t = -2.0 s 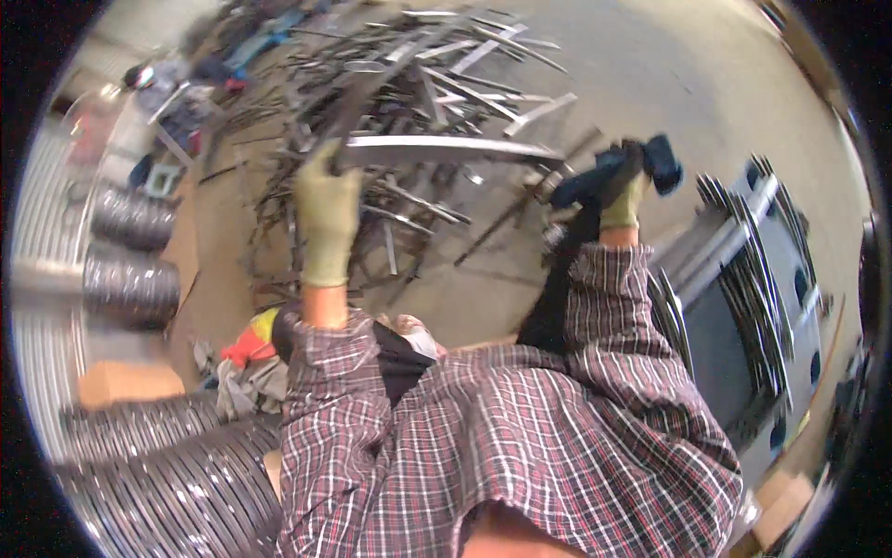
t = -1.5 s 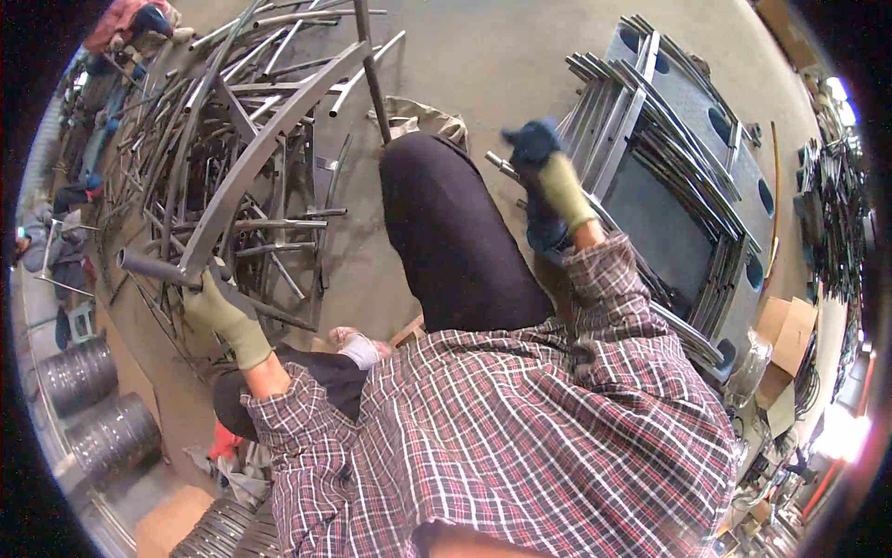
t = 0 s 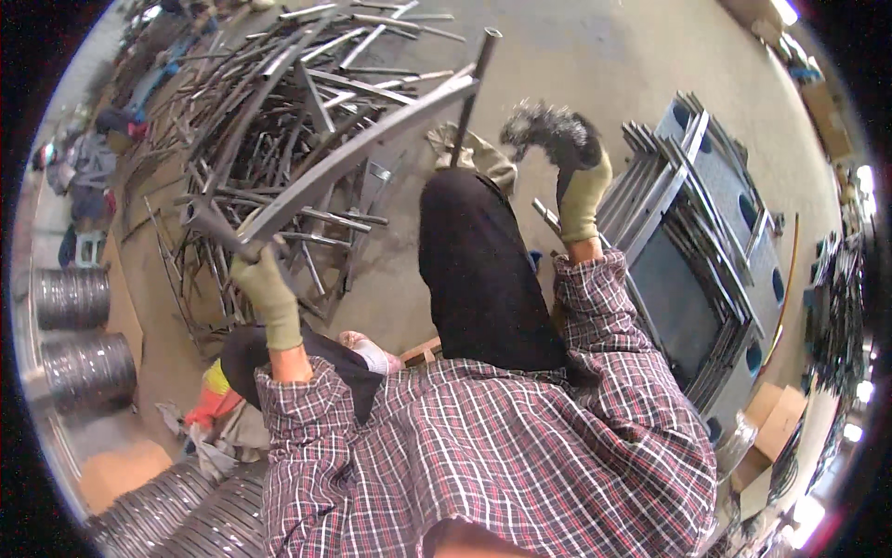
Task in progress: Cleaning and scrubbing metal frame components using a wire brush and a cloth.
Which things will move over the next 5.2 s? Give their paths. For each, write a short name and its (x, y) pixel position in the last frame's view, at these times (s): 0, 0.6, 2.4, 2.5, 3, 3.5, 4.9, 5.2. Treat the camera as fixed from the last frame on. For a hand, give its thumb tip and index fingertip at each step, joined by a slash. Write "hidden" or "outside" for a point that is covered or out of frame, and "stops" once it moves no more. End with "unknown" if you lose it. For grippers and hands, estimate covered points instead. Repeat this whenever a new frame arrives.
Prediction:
curved metal frame with tube ends: (355, 148) (419, 150) (371, 207) (369, 203) (370, 198) (367, 193) (368, 182) (355, 191)
steel wool scrubber: (544, 130) (354, 178) (319, 257) (319, 258) (321, 251) (320, 252) (318, 253) (434, 116)
left hand: (264, 243)/(256, 232) (324, 209)/(280, 183) (226, 228)/(254, 211) (234, 232)/(257, 220) (236, 237)/(260, 232) (245, 236)/(258, 218) (235, 224)/(258, 212) (230, 224)/(262, 237)
right hand: (563, 139)/(572, 126) (379, 222)/(363, 216) (313, 252)/(305, 236) (310, 258)/(305, 247) (329, 237)/(307, 228) (335, 234)/(319, 228) (323, 231)/(308, 227) (448, 117)/(433, 112)

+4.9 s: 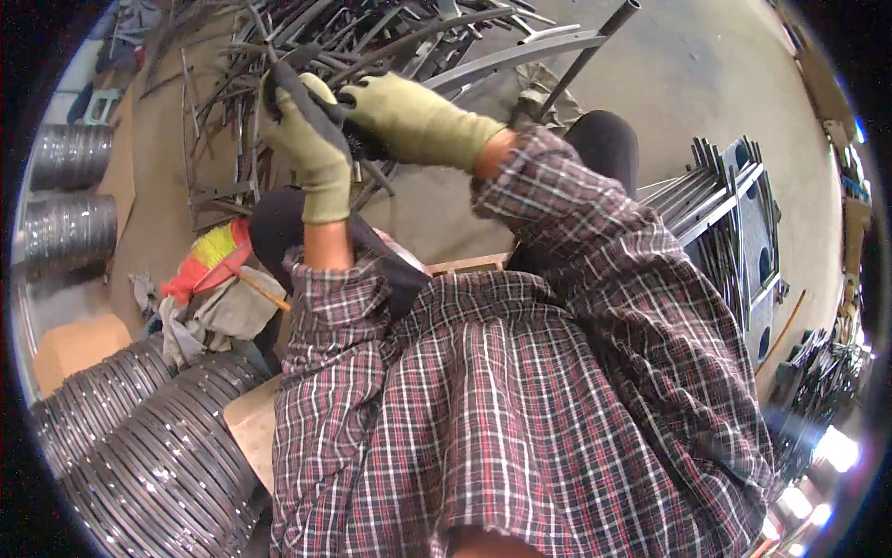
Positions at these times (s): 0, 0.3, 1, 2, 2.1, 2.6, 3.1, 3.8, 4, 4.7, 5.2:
curved metal frame with tube ends: (474, 67) (455, 70) (458, 70) (448, 73) (445, 71) (463, 63) (493, 56) (460, 61) (479, 58) (475, 54) (487, 54)
steel wool scrubber: (362, 137) (541, 40) (467, 60) (443, 56) (445, 58) (477, 55) (421, 87) (512, 45) (560, 43) (368, 101) (584, 26)
left hand: (278, 63)/(313, 59) (271, 62)/(308, 90) (259, 72)/(292, 55) (264, 65)/(299, 45) (270, 62)/(304, 43) (276, 62)/(310, 49) (287, 61)/(319, 44) (305, 39)/(344, 44) (301, 35)/(332, 35) (275, 46)/(319, 39) (315, 34)/(348, 32)
right hand: (378, 112)/(360, 102) (556, 47)/(541, 36) (498, 55)/(482, 45) (484, 62)/(463, 50) (490, 60)/(464, 50) (503, 53)/(475, 38) (449, 81)/(434, 73) (522, 50)/(510, 35) (556, 43)/(547, 37) (396, 95)/(390, 85) (588, 33)/(585, 22)

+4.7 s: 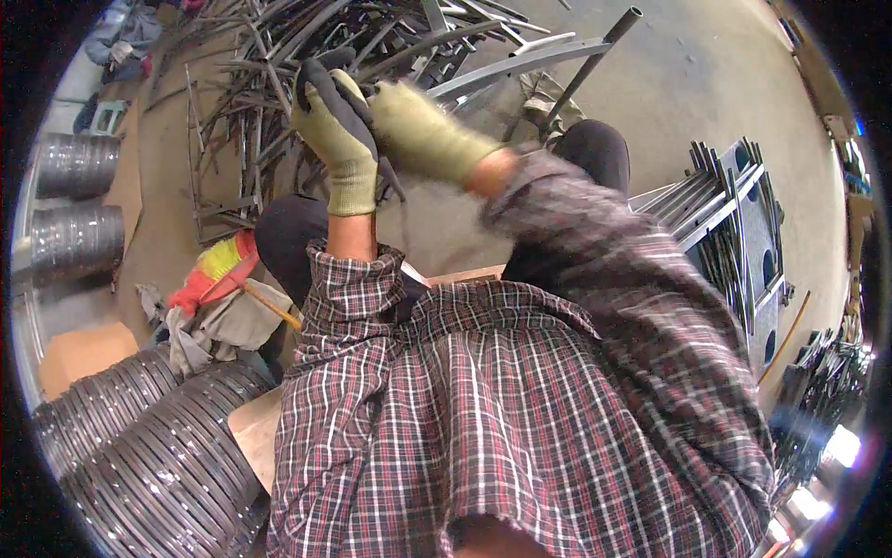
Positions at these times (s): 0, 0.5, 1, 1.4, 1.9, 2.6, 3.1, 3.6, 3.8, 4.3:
curved metal frame with tube ends: (477, 77) (487, 77) (495, 76) (510, 80) (500, 82) (499, 84) (487, 87) (500, 80) (496, 78) (481, 66)
steel wool scrubber: (379, 119) (578, 45) (575, 48) (596, 49) (584, 50) (560, 59) (552, 61) (396, 122) (380, 114) (601, 63)
left hand: (298, 65)/(337, 61) (335, 57)/(363, 55) (340, 70)/(345, 70) (337, 80)/(358, 77) (359, 76)/(329, 59) (344, 61)/(369, 66) (369, 62)/(380, 63) (350, 53)/(387, 59) (356, 52)/(385, 51) (301, 77)/(329, 76)
right hand: (406, 114)/(400, 105) (583, 51)/(579, 41) (571, 57)/(557, 32) (591, 50)/(589, 47) (576, 49)/(569, 45) (556, 63)/(552, 53) (543, 57)/(537, 47) (384, 123)/(374, 102) (371, 114)/(366, 95) (598, 66)/(611, 50)

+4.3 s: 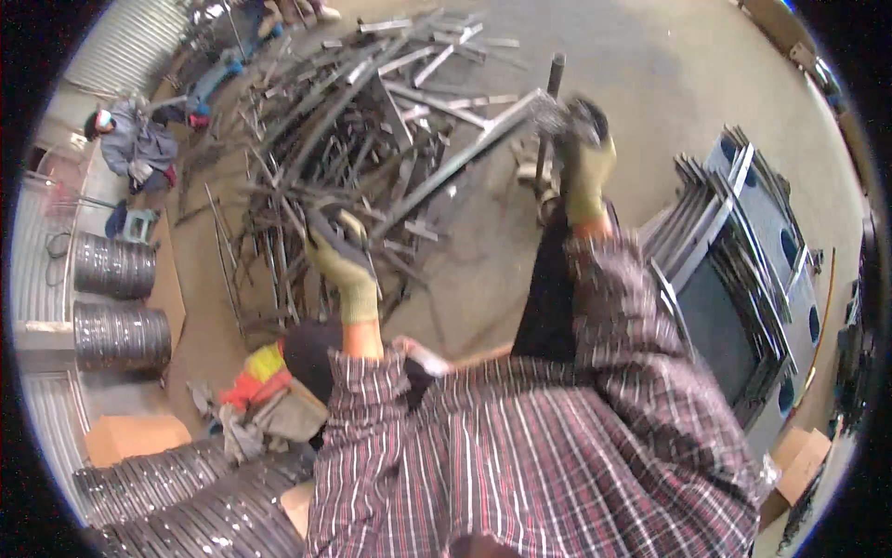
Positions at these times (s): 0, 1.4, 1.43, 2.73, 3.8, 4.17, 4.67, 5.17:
curved metal frame with tube ends: (453, 165) (474, 165) (482, 162) (489, 166) (492, 145) (480, 144) (464, 156) (471, 146)
steel wool scrubber: (564, 123) (547, 110) (556, 111) (487, 153) (412, 209) (414, 195) (391, 220) (419, 197)
left hand: (304, 208)/(328, 201) (376, 191)/(364, 179) (374, 190)/(362, 177) (397, 188)/(396, 171) (374, 171)/(382, 166) (374, 173)/(381, 167) (367, 178)/(375, 173) (369, 191)/(374, 183)
right hand: (562, 126)/(570, 105) (582, 97)/(574, 73) (580, 94)/(572, 70) (522, 138)/(490, 141) (431, 180)/(425, 171) (444, 173)/(426, 170) (397, 207)/(405, 201) (431, 175)/(422, 169)

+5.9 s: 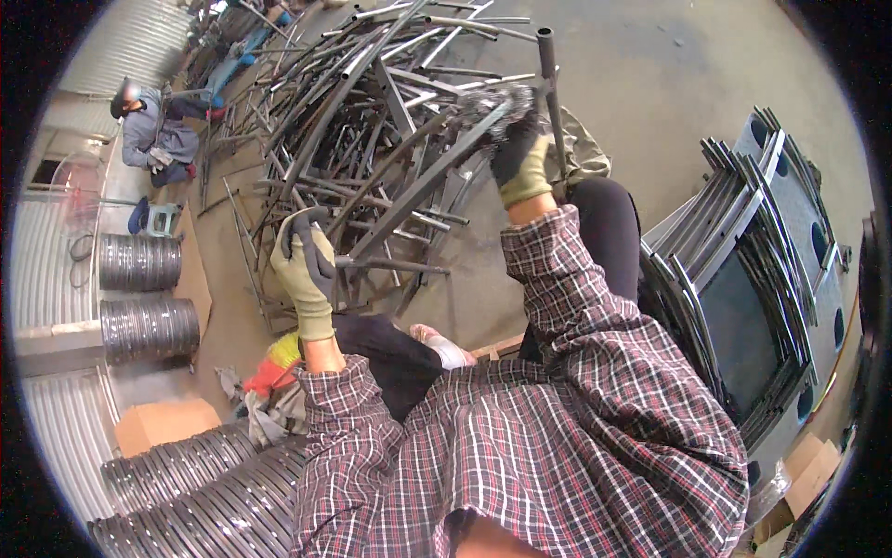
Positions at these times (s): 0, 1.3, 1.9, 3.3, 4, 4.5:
curved metal frame with tube ends: (435, 173) (456, 166) (455, 168) (475, 154) (465, 161) (456, 167)
steel wool scrubber: (499, 112) (488, 129) (500, 125) (552, 79) (528, 97) (472, 138)
left hand: (298, 218)/(318, 211) (332, 177)/(350, 173) (340, 168)/(357, 164) (349, 173)/(363, 171) (343, 173)/(364, 172) (352, 167)/(364, 163)
right hand: (538, 93)/(520, 92) (524, 106)/(507, 103) (515, 114)/(491, 112) (574, 74)/(552, 66) (543, 90)/(518, 87) (490, 129)/(464, 126)

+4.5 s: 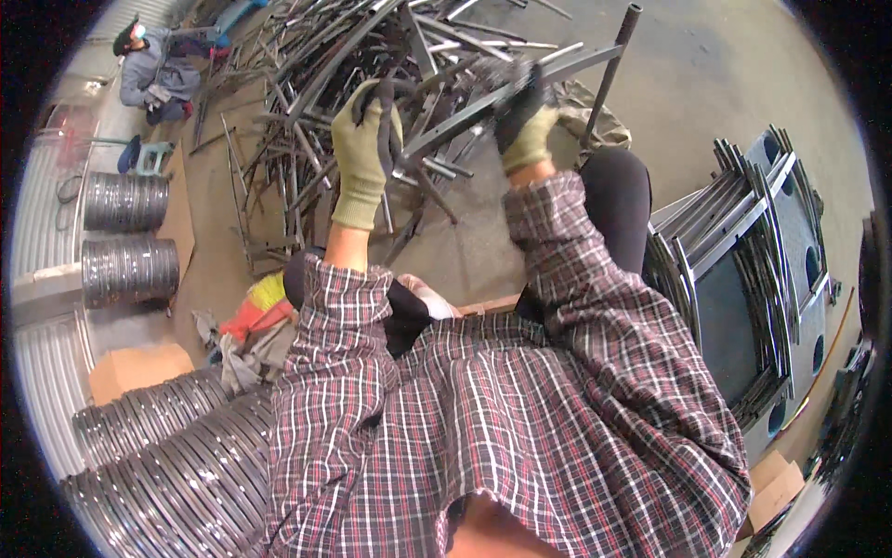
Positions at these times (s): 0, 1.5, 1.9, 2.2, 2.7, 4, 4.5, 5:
curved metal frame with tube ends: (488, 106) (474, 103) (478, 101) (460, 106) (470, 101) (458, 106) (482, 109) (542, 92)
steel wool scrubber: (502, 86) (577, 54) (575, 57) (516, 99) (377, 181) (503, 231) stops
left hand: (378, 88)/(390, 87) (317, 123)/(333, 124) (322, 119)/(341, 123) (313, 122)/(327, 126) (333, 106)/(353, 114) (313, 111)/(334, 106) (406, 192)/(390, 181) (431, 156)/(413, 135)
right hand: (522, 81)/(495, 74) (594, 55)/(578, 50) (597, 58)/(580, 56) (545, 102)/(529, 92) (378, 178)/(381, 165) (533, 128)/(547, 111) (580, 51)/(598, 27) (632, 59)/(616, 56)

